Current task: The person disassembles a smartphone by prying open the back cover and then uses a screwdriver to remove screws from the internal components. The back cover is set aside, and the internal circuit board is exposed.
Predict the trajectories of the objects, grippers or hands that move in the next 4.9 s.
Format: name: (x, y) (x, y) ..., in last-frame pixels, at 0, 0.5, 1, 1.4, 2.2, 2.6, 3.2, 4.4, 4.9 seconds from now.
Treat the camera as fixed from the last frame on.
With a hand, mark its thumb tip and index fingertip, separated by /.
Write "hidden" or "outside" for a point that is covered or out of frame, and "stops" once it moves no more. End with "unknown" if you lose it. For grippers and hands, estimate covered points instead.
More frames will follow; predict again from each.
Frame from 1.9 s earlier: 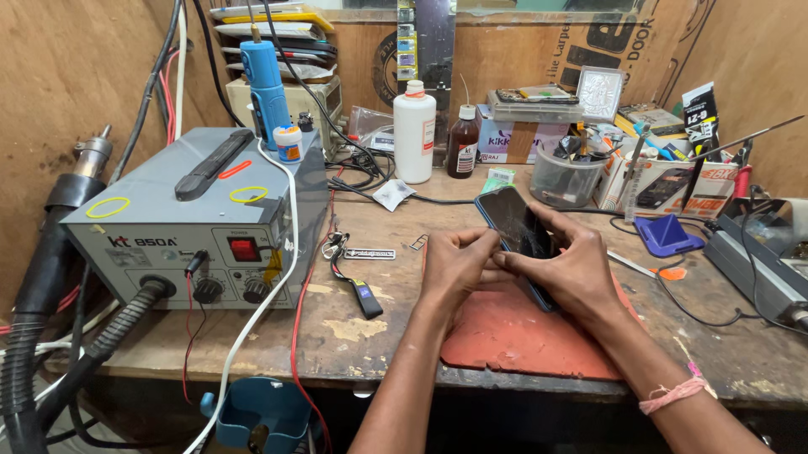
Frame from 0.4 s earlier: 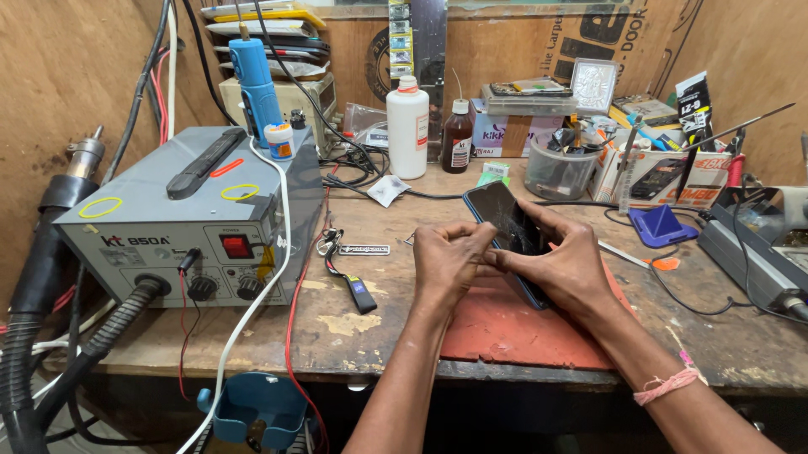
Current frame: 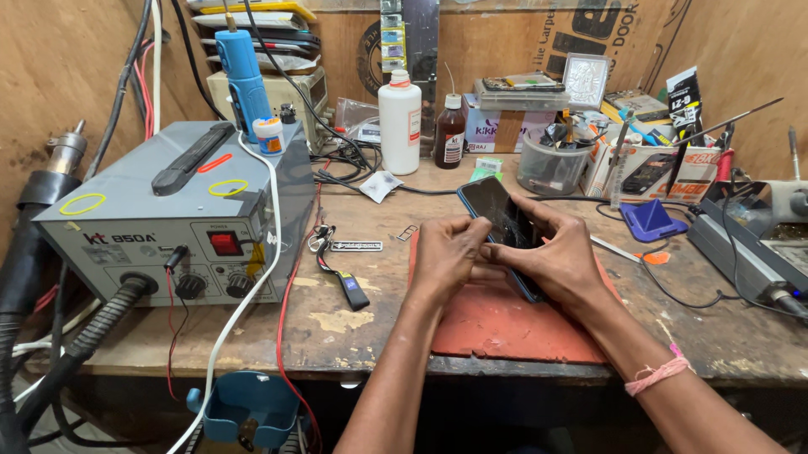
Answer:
left hand: (487, 220)/(494, 239) (485, 219)/(492, 238) (482, 220)/(492, 240) (479, 213)/(498, 225) (499, 232)/(503, 210) (482, 221)/(501, 212) (456, 212)/(484, 196) (471, 207)/(441, 174) (461, 197)/(459, 171)
right hand: (487, 251)/(504, 198) (488, 253)/(501, 197) (487, 253)/(504, 187) (489, 227)/(488, 218) (491, 209)/(491, 202) (493, 209)/(493, 213) (487, 213)/(486, 216) stops

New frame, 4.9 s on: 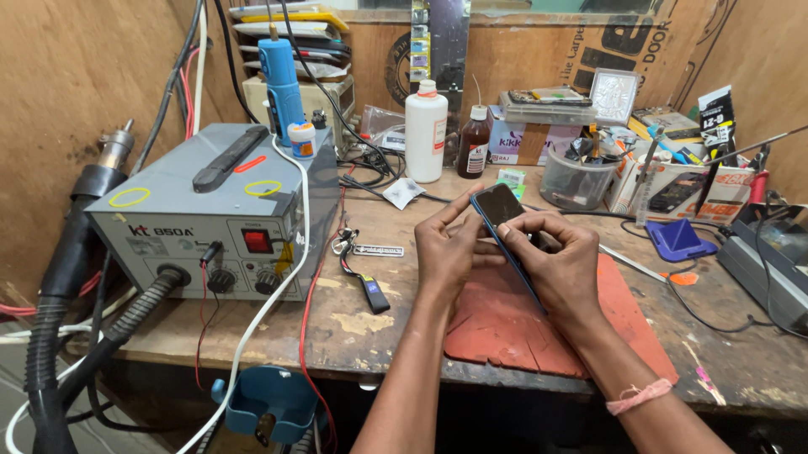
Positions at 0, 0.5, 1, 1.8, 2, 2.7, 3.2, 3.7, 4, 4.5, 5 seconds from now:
left hand: (483, 206)/(481, 181) (479, 208)/(497, 218) (477, 210)/(495, 219) (477, 210)/(492, 218) (469, 213)/(490, 217) (500, 233)/(515, 225) (493, 222)/(517, 240) (503, 225)/(517, 245) (504, 222)/(518, 240) (511, 230)/(522, 244) (510, 228)/(521, 241)
right hand: (506, 230)/(505, 230) (501, 231)/(506, 227) (549, 212)/(554, 215) (523, 235)/(533, 215) (506, 242)/(517, 212) (514, 255)/(523, 216) (511, 257)/(523, 215) (508, 257)/(525, 212) (506, 259)/(524, 214) stops

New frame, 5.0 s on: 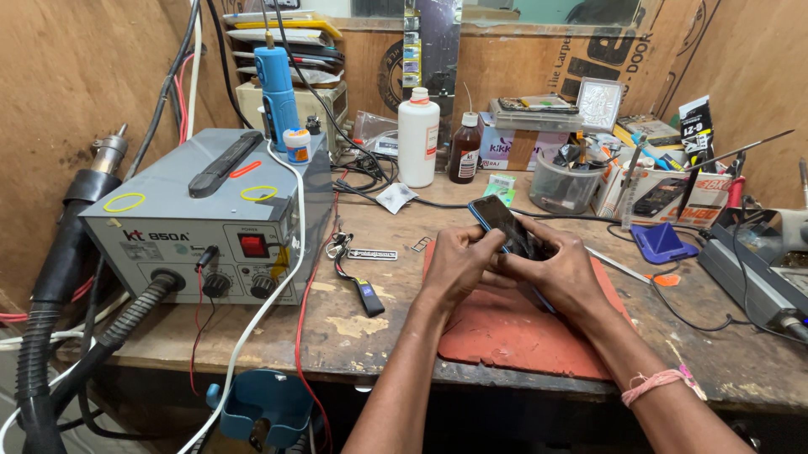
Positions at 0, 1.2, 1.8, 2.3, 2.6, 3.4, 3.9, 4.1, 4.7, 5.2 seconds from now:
blue smartphone with black screen: (515, 248) (514, 232) (513, 237) (515, 238) (516, 240) (515, 239) (516, 236) (516, 235) (497, 235) (496, 234)
left hand: (501, 232)/(511, 244) (460, 217)/(490, 229) (465, 215)/(494, 236) (469, 216)/(498, 235) (474, 212)/(502, 233) (473, 214)/(500, 236) (476, 213)/(500, 236) (470, 216)/(501, 233) (445, 204)/(476, 223) (480, 217)/(492, 228)
right hand: (501, 260)/(510, 220) (513, 266)/(533, 216) (514, 274)/(521, 216) (518, 272)/(520, 214) (519, 273)/(521, 218) (517, 273)/(522, 217) (518, 270)/(526, 215) (519, 270)/(523, 215) (506, 273)/(519, 223) (504, 273)/(522, 220)

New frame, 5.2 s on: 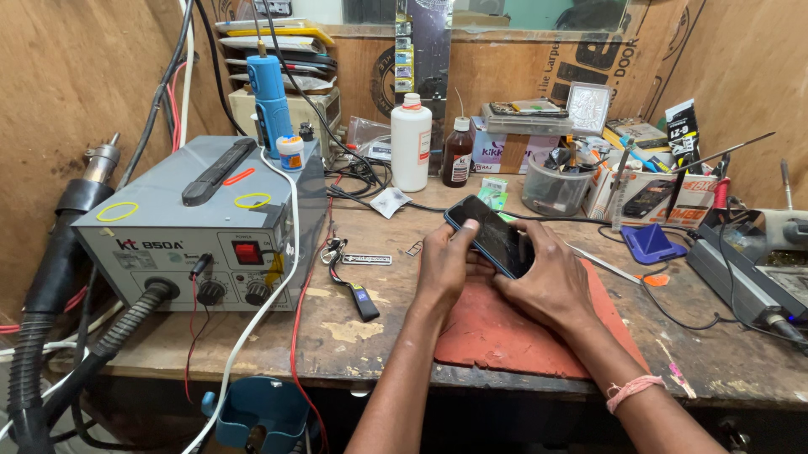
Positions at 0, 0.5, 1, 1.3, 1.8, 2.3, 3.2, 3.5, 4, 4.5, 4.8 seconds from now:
blue smartphone with black screen: (490, 237) (491, 241) (507, 239) (511, 249) (508, 254) (486, 255) (496, 232) stops
left hand: (473, 220)/(486, 231) (459, 220)/(450, 208) (488, 249)/(468, 211) (478, 252)/(472, 239) (460, 254)/(470, 244) (443, 247)/(450, 240) (444, 218)/(485, 231) (467, 235)/(484, 246) (462, 216)/(482, 242) (469, 231)/(489, 238) (476, 225)/(491, 240)
right hand: (498, 276)/(515, 223) (518, 273)/(507, 218) (515, 254)/(514, 233) (538, 251)/(538, 229) (539, 258)/(532, 222) (509, 271)/(503, 258) (503, 277)/(511, 208) (498, 273)/(517, 211) (502, 271)/(516, 204) (500, 266)/(506, 220) (503, 264)/(510, 213)

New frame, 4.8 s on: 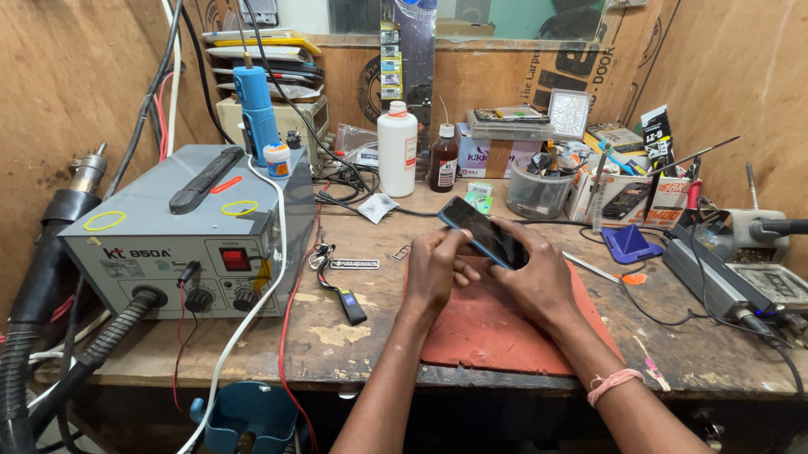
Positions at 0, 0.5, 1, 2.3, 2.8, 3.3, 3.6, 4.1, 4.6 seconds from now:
blue smartphone with black screen: (484, 235) (480, 224) (496, 225) (504, 235) (504, 237) (501, 235) stops
left hand: (462, 228)/(478, 243) (450, 227)/(460, 228) (478, 258)/(465, 248) (502, 268)/(511, 276) (503, 264)/(508, 279) (502, 262)/(504, 279) (500, 268)/(506, 278) (505, 268)/(514, 274) (503, 268)/(508, 279)
right hand: (490, 266)/(495, 217) (519, 251)/(553, 229) (511, 234)/(527, 203) (502, 218)/(493, 226) (493, 220)/(515, 213) (484, 225)/(510, 216) (483, 226)/(519, 206) (484, 224)/(523, 203) (480, 224)/(523, 198)

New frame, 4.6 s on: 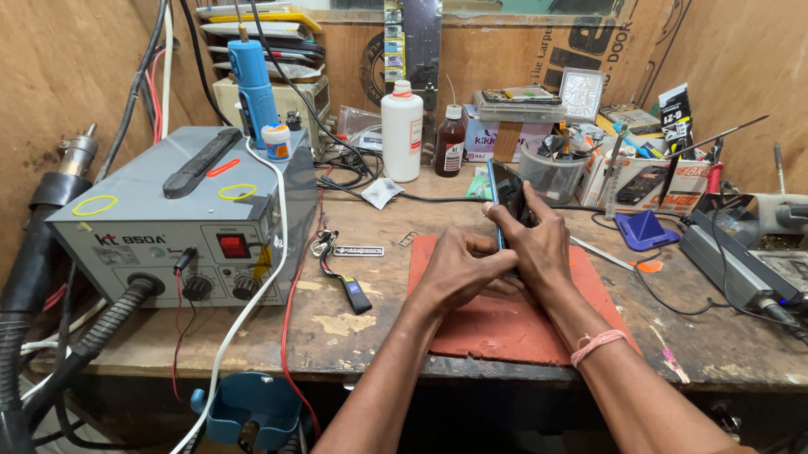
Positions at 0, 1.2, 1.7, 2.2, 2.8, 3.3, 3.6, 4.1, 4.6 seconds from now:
blue smartphone with black screen: (509, 216) (500, 226) (501, 224) (509, 219) (512, 220) (505, 222) (503, 223) (497, 225) (491, 232)
left hand: (511, 255)/(516, 266) (493, 229)/(498, 217) (494, 242)/(488, 210) (502, 240)/(494, 205) (503, 251)/(496, 204) (497, 244)/(499, 208) (496, 236)/(496, 208) (481, 212)/(489, 212) (480, 224)/(456, 187)
right hand: (487, 210)/(531, 183) (498, 200)/(501, 185) (499, 197)/(497, 184) (513, 192)/(507, 185) (511, 193)/(506, 185) (507, 193)/(499, 185) (505, 195)/(501, 185) (498, 200)/(494, 188) (489, 206)/(487, 192)

